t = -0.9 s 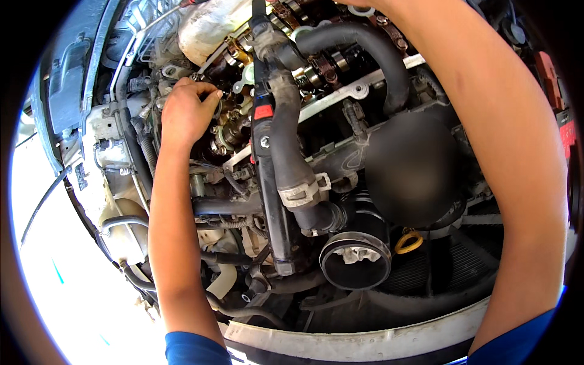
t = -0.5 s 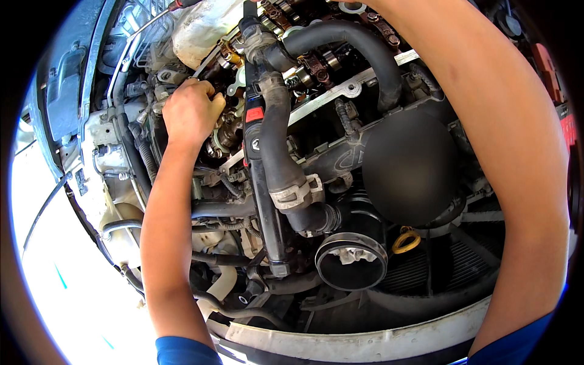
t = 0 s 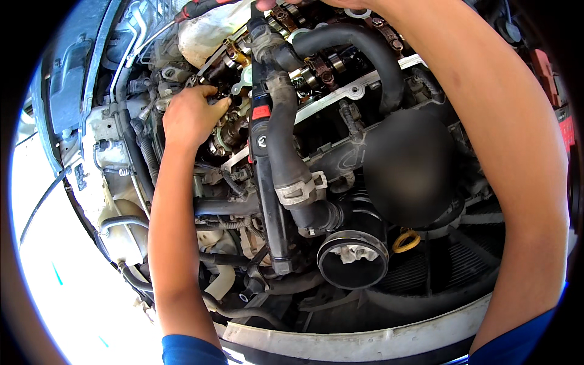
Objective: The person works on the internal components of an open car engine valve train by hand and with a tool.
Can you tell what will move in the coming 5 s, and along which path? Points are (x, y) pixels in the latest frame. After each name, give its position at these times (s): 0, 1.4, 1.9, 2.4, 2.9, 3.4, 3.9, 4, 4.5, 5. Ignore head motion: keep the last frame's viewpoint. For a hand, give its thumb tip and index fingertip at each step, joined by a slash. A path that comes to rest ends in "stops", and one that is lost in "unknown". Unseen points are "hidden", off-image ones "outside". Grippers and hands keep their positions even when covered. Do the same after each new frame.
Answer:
red and black handled screwdriver: (190, 11) hidden hidden hidden (220, 28) (213, 38) (206, 84) (202, 96) (194, 100) (190, 92)
left hand: (218, 101)/(211, 93) (212, 88)/(200, 67) (211, 87)/(202, 70) (209, 83)/(196, 65) (225, 89)/(215, 89) (226, 100)/(214, 92) (221, 111)/(216, 92) (220, 116)/(218, 92) (219, 113)/(219, 88) (213, 93)/(208, 76)

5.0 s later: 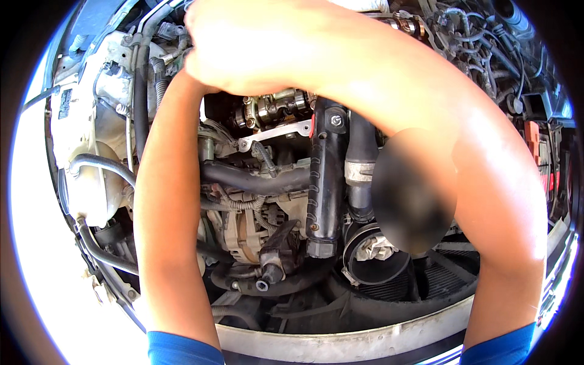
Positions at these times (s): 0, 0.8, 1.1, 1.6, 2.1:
red and black handled screwdriver: (274, 47) (277, 31) outside outside outside
left hand: (242, 70)/(241, 52) (255, 80)/(244, 72) (252, 73)/(244, 67) (244, 35)/(240, 43) (239, 17)/(240, 29)
right hand: (227, 69)/(226, 61) (295, 25)/(287, 21) outside/(302, 1) outside outside

